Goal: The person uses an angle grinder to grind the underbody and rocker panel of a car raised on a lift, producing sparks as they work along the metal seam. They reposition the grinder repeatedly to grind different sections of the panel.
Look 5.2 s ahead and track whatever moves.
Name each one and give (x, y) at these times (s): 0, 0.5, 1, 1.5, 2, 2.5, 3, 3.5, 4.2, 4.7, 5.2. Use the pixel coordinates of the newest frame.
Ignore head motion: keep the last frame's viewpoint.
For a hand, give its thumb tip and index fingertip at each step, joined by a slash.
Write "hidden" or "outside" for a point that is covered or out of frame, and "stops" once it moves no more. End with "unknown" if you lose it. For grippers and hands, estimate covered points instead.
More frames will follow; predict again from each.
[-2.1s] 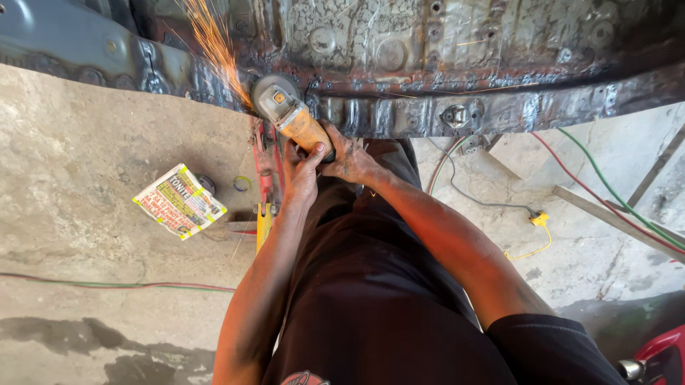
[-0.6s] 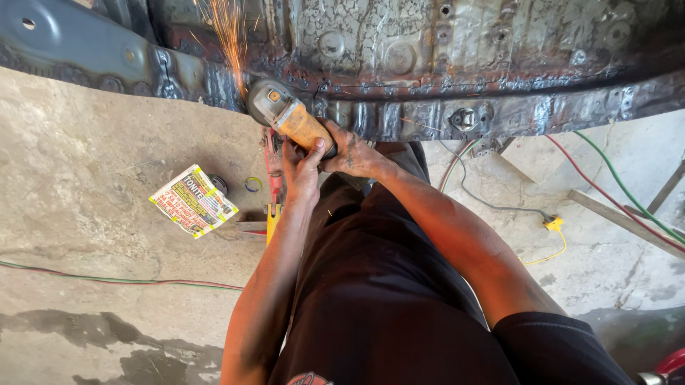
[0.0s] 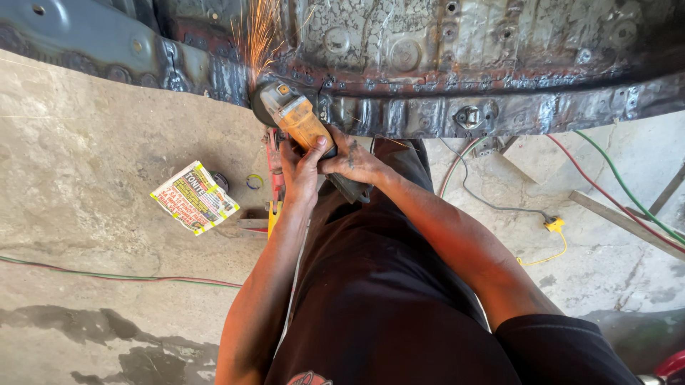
orange angle grinder: (301, 123) (301, 122) (300, 117) (296, 112) (295, 111) (289, 117) (278, 114) (278, 104) (268, 103) (266, 108) (269, 116)
left hand: (320, 137)/(306, 136) (317, 134)/(302, 130) (315, 127)/(303, 120) (311, 123)/(296, 114) (309, 121)/(294, 122) (305, 132)/(288, 123) (294, 132)/(278, 130) (291, 121)/(273, 117) (278, 123)/(262, 116) (282, 130)/(268, 118) (284, 136)/(268, 127)
right hand: (318, 167)/(317, 130) (319, 165)/(314, 128) (315, 158)/(311, 127) (310, 153)/(308, 122) (307, 149)/(308, 127) (301, 161)/(303, 126) (291, 162)/(295, 131) (281, 149)/(291, 115) (273, 149)/(281, 115) (274, 157)/(277, 116) (283, 165)/(284, 124)

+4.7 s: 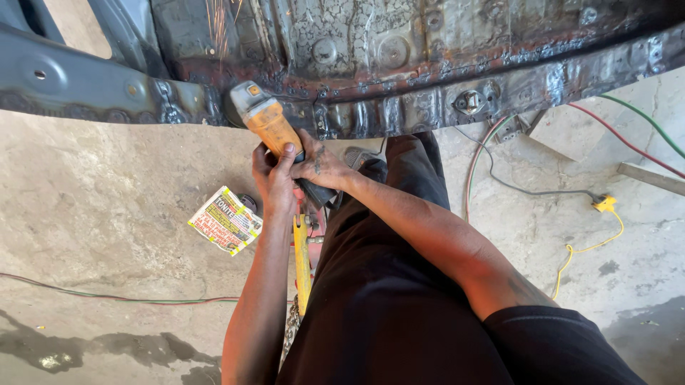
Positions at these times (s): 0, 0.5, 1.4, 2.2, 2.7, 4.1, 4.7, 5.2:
orange angle grinder: (272, 127) (276, 134) (280, 139) (280, 147) (279, 146) (268, 134) (268, 128) (265, 120)
left hand: (290, 145)/(276, 136) (292, 151)/(278, 144) (296, 157)/(279, 152) (298, 166)/(277, 160) (297, 164)/(276, 158) (286, 156)/(266, 149) (286, 149)/(265, 144) (282, 141)/(261, 135)
right hand: (285, 172)/(284, 133) (294, 179)/(292, 140) (295, 183)/(294, 140) (291, 191)/(291, 153) (292, 189)/(293, 152) (283, 181)/(282, 145) (278, 173)/(278, 138) (275, 164)/(280, 135)

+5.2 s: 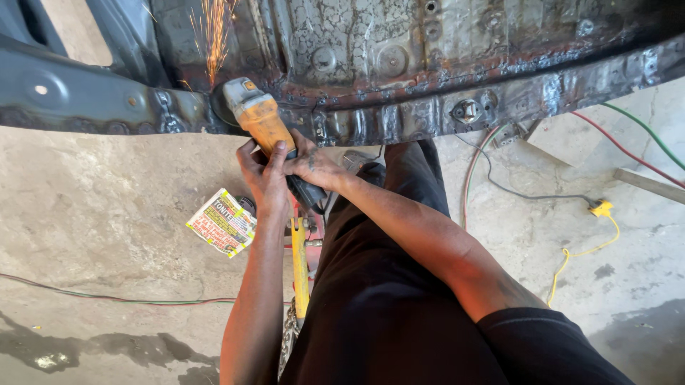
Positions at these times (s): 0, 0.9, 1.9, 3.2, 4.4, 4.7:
orange angle grinder: (264, 125) (316, 121) (336, 130) (333, 131) (330, 138) (326, 140)
left hand: (281, 146)/(260, 140) (327, 136)/(316, 127) (350, 137)/(345, 130) (352, 135)/(340, 127) (348, 141)/(332, 133) (346, 142)/(329, 134)
right hand: (274, 169)/(279, 140) (327, 157)/(330, 129) (363, 169)/(354, 120) (358, 169)/(348, 117) (350, 174)/(343, 122) (346, 174)/(341, 122)

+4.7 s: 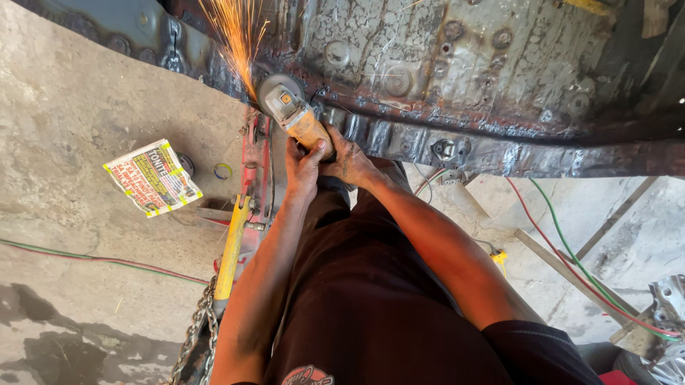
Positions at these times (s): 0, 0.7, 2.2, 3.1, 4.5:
orange angle grinder: (305, 128) (313, 126) (330, 113) (334, 99) (338, 89)
left hand: (324, 138)/(309, 124) (331, 135)/(314, 116) (353, 125)/(338, 122) (366, 93)/(336, 89) (367, 85)/(339, 80)
right hand: (314, 168)/(324, 117) (320, 165)/(329, 109) (353, 156)/(344, 113) (355, 130)/(332, 76) (358, 121)/(334, 71)

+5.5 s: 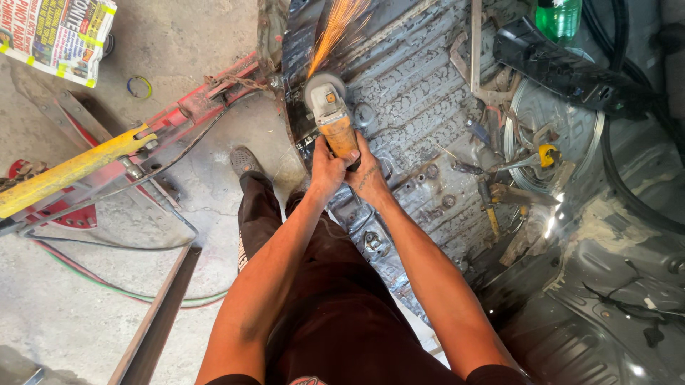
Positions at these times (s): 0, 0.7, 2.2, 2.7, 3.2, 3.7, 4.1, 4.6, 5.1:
orange angle grinder: (337, 130) (346, 123) (336, 137) (329, 141) (329, 139) (331, 150) (331, 153) (330, 158) (335, 157)
left hand: (361, 147)/(341, 128) (369, 140)/(349, 125) (359, 149)/(339, 133) (353, 155)/(330, 142) (352, 157)/(330, 144) (353, 168)/(331, 155) (354, 170)/(332, 157) (353, 179)/(331, 174) (360, 174)/(339, 163)
right hand: (330, 164)/(350, 117) (333, 159)/(346, 118) (331, 170)/(344, 127) (322, 177)/(332, 131) (318, 176)/(330, 131) (323, 188)/(334, 145) (323, 194)/(333, 151) (327, 203)/(338, 159) (333, 201)/(342, 162)

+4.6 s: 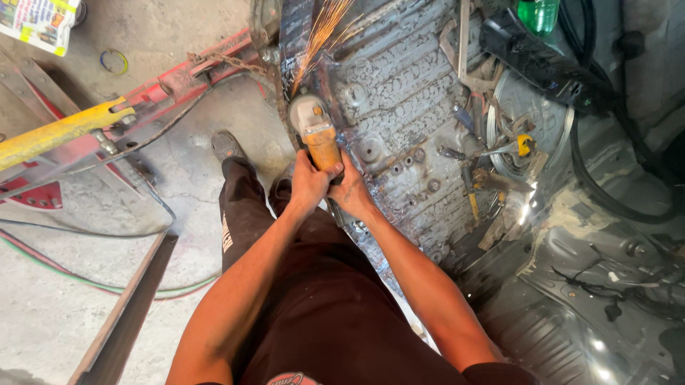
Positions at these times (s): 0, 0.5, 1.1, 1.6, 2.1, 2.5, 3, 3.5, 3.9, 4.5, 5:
orange angle grinder: (319, 140) (324, 138) (338, 125) (315, 103) (312, 99) (314, 97) (317, 91) (318, 90) (312, 87) (306, 91) (305, 91)
left hand: (341, 162)/(318, 157) (349, 157)/(328, 146) (360, 142)/(339, 131) (334, 128)/(313, 112) (331, 123)/(308, 102) (332, 121)/(307, 101) (333, 117)/(307, 101) (330, 117)/(307, 95) (326, 114)/(304, 88) stops
right hand: (315, 184)/(326, 141) (321, 183)/(331, 144) (325, 160)/(337, 123) (298, 137)/(321, 93) (294, 136)/(313, 88) (296, 131)/(316, 85) (299, 122)/(320, 85) (300, 123)/(322, 79) (294, 117)/(320, 75) (292, 126)/(314, 80) (292, 127)/(319, 80)

